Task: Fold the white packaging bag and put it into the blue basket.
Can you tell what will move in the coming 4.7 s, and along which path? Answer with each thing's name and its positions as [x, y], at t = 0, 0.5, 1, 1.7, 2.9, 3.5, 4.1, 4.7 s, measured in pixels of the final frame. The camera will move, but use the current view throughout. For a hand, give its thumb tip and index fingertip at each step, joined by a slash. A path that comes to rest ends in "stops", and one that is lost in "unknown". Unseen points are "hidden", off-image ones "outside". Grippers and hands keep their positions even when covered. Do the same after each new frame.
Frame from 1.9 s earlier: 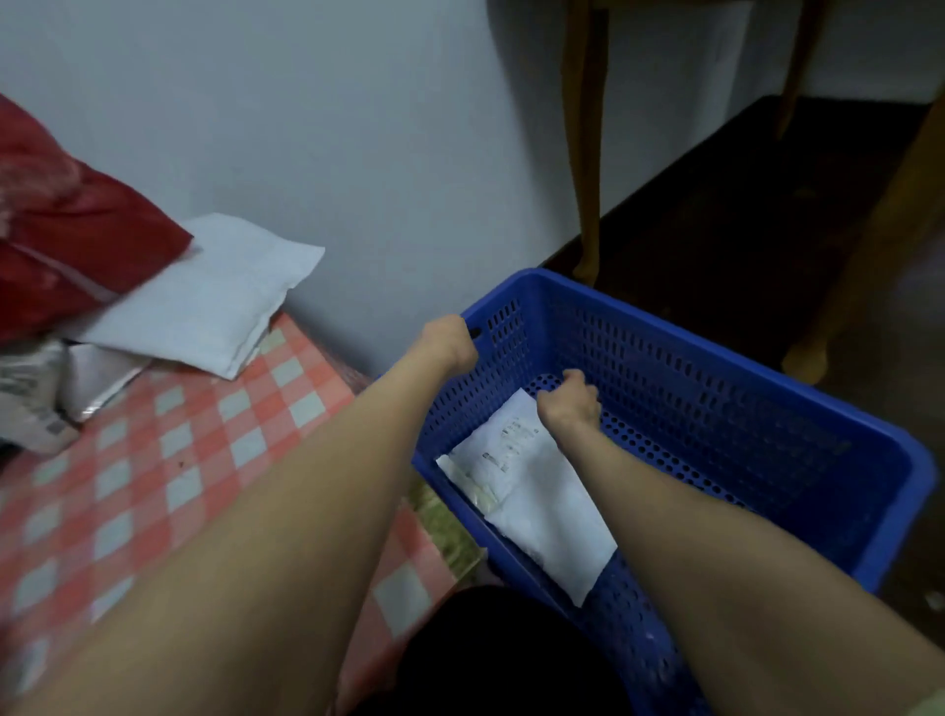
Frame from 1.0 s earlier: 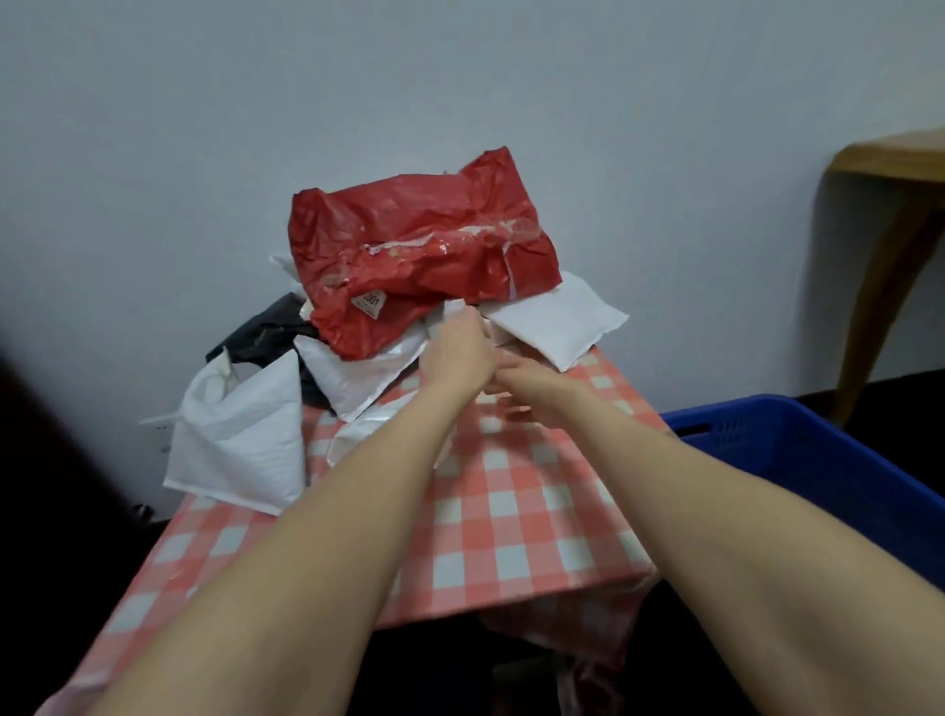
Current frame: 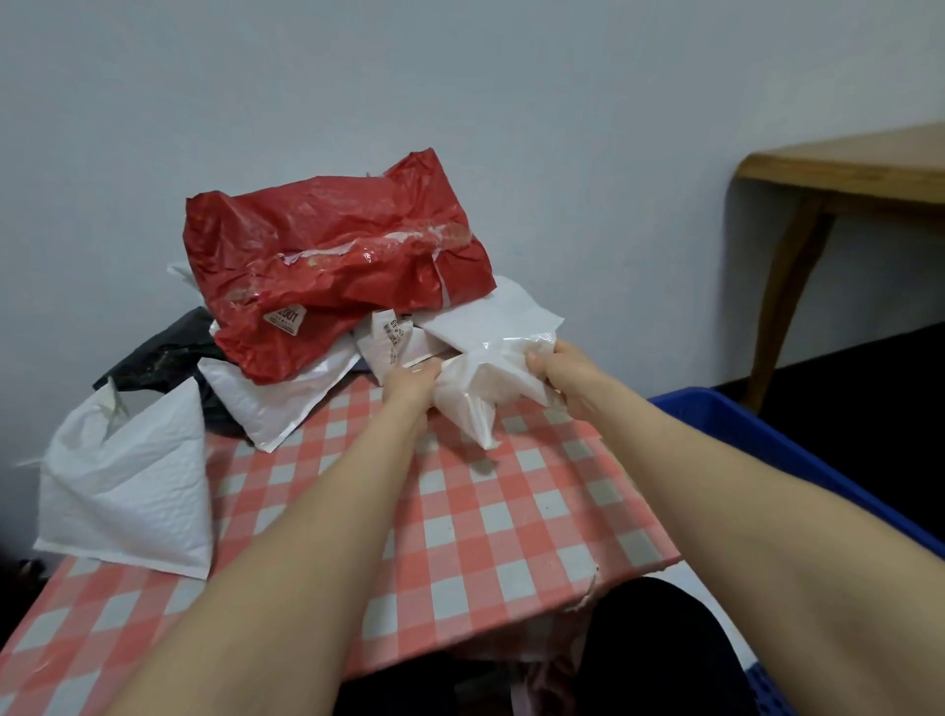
small glossy white bubble mailer: [487, 381] [496, 375] [474, 388] [448, 434] [448, 440] [466, 434] [447, 429] [446, 442]
left hand: [438, 364]/[436, 365] [463, 361]/[476, 395] [403, 360]/[398, 376] [390, 400]/[381, 377] [440, 434]/[433, 407] [439, 436]/[430, 406] [405, 400]/[384, 405] [434, 415]/[430, 389]
right hand: [529, 366]/[518, 355] [552, 348]/[538, 338] [545, 364]/[538, 394] [486, 380]/[497, 354] [448, 436]/[450, 407] [488, 429]/[515, 416] [466, 398]/[485, 372] [449, 416]/[451, 389]

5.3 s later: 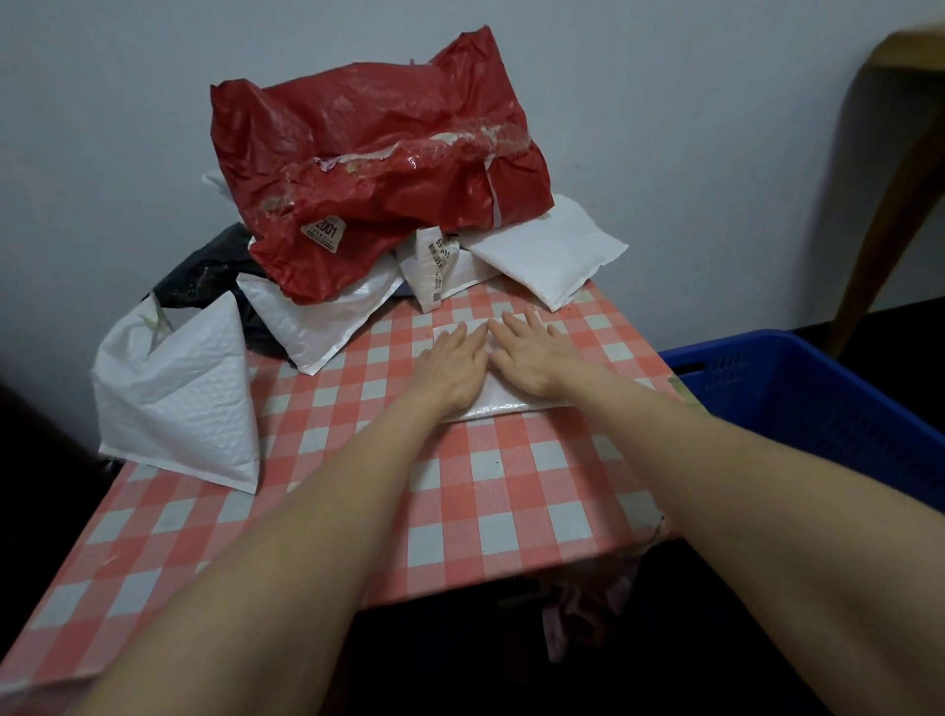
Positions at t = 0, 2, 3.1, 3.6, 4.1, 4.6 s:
small glossy white bubble mailer: [492, 375] [640, 329] [865, 443] [856, 547] [849, 633] [842, 646]
left hand: [480, 345]/[482, 321] [570, 316]/[550, 317] [756, 399]/[751, 401] unknown
right hand: [493, 346]/[492, 316] [663, 333]/[663, 329] [848, 504]/[857, 502] unknown

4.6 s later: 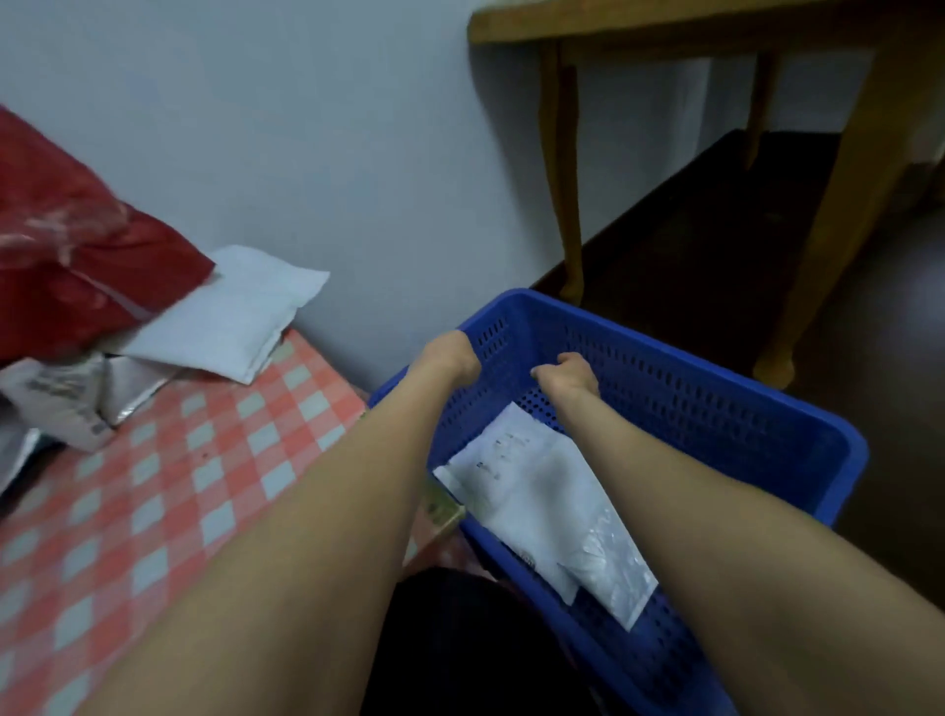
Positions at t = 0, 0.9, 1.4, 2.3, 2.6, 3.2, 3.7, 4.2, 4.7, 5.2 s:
large matte white padded mailer: outside outside outside [121, 492] [185, 427] [183, 419] [172, 396] [172, 405] [223, 447] [212, 454]
left hand: [462, 365]/[462, 373] outside outside outside outside outside outside/[15, 436] outside [85, 490]/[51, 503] [94, 480]/[79, 439]
right hand: [537, 368]/[559, 357] [70, 347]/[128, 318] outside [82, 409]/[61, 407] [166, 338]/[149, 339] [189, 285]/[195, 299] [211, 271]/[210, 286] [222, 326]/[285, 357] [277, 393]/[306, 363] [118, 462]/[109, 422]

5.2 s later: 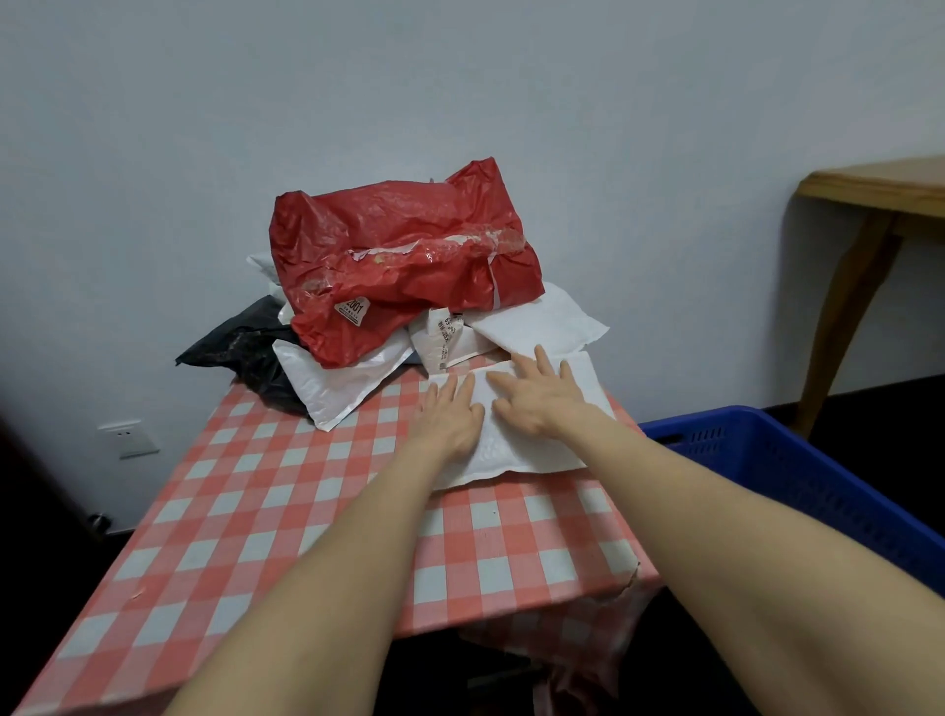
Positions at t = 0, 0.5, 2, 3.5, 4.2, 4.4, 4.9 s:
left hand: [473, 400]/[464, 370] [475, 419]/[466, 391] [481, 404]/[473, 385] [534, 416]/[531, 399] [481, 408]/[476, 380] [479, 422]/[473, 398] [479, 424]/[472, 401]
right hand: [498, 395]/[490, 369] [498, 414]/[494, 384] [517, 383]/[517, 363] [548, 415]/[550, 395] [499, 405]/[500, 380] [492, 418]/[494, 394] [490, 418]/[495, 396]

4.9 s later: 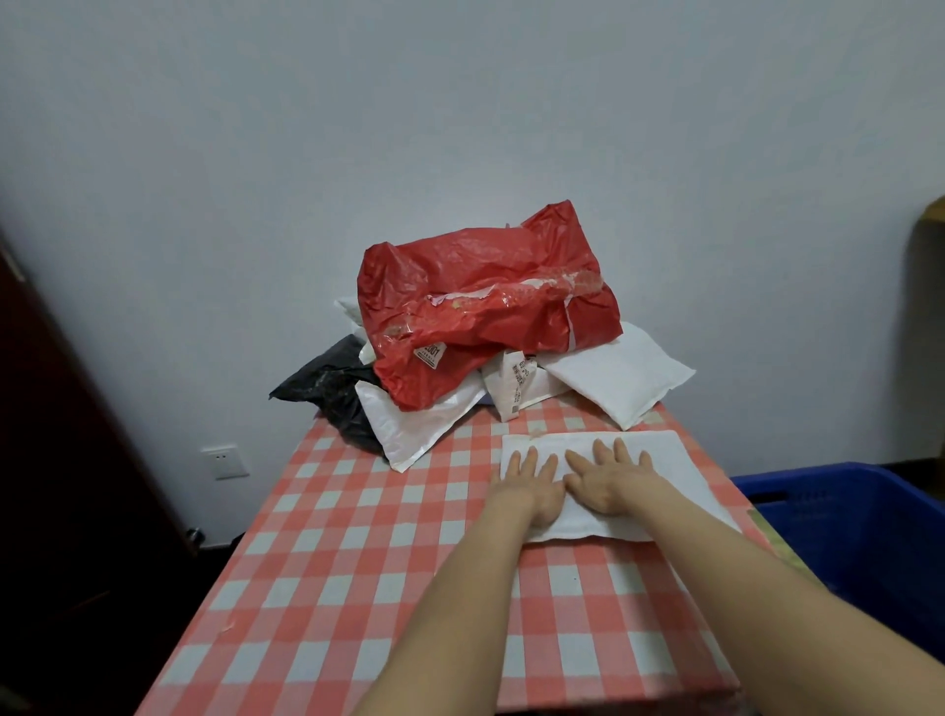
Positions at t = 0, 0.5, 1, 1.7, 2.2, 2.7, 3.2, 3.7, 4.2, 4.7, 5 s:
large matte white padded mailer: [602, 484] [601, 485] [598, 489] [573, 518] [595, 506] [596, 509] [592, 500] [594, 500] [595, 501] [601, 495] [603, 498]
left hand: [557, 477]/[548, 450] [558, 479]/[548, 455] [557, 481]/[548, 456] [567, 440]/[533, 417] [519, 441]/[508, 436] [517, 453]/[518, 431] [520, 462]/[521, 438] [582, 465]/[574, 439] [585, 469]/[574, 443] [586, 474]/[574, 445] [596, 497]/[582, 461]
right hand: [569, 471]/[572, 446] [569, 473]/[572, 448] [569, 475]/[572, 452] [642, 438]/[626, 425] [658, 438]/[668, 434] [650, 449]/[644, 432] [644, 452]/[644, 426] [605, 462]/[605, 433] [603, 466]/[604, 436] [614, 474]/[621, 440] [611, 497]/[624, 454]

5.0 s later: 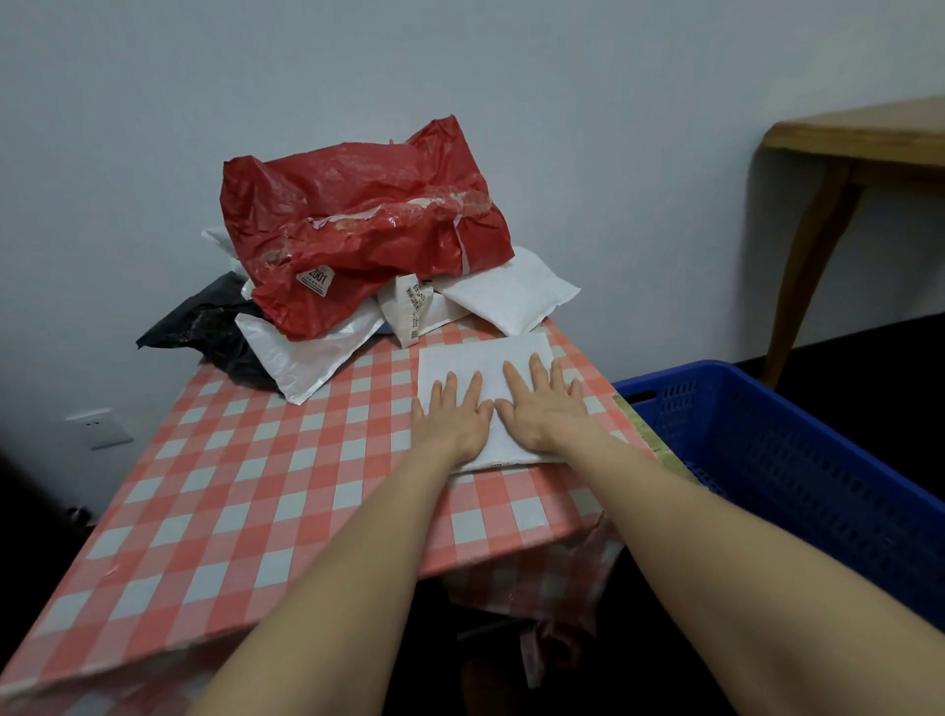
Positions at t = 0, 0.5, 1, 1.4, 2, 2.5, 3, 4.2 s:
large matte white padded mailer: [493, 400] [492, 401] [492, 402] [494, 398] [497, 402] [513, 388] [619, 353] [781, 532]
left hand: [486, 399]/[475, 370] [486, 401]/[475, 374] [485, 402]/[475, 376] [483, 384]/[469, 362] [479, 379]/[467, 354] [459, 362]/[433, 341] [554, 331]/[545, 336] [731, 485]/[758, 494]
right hand: [499, 396]/[511, 360] [498, 399]/[509, 365] [498, 401]/[509, 366] [504, 383]/[514, 357] [502, 372]/[516, 348] [542, 370]/[557, 360] [674, 363]/[677, 361] [825, 557]/[852, 569]

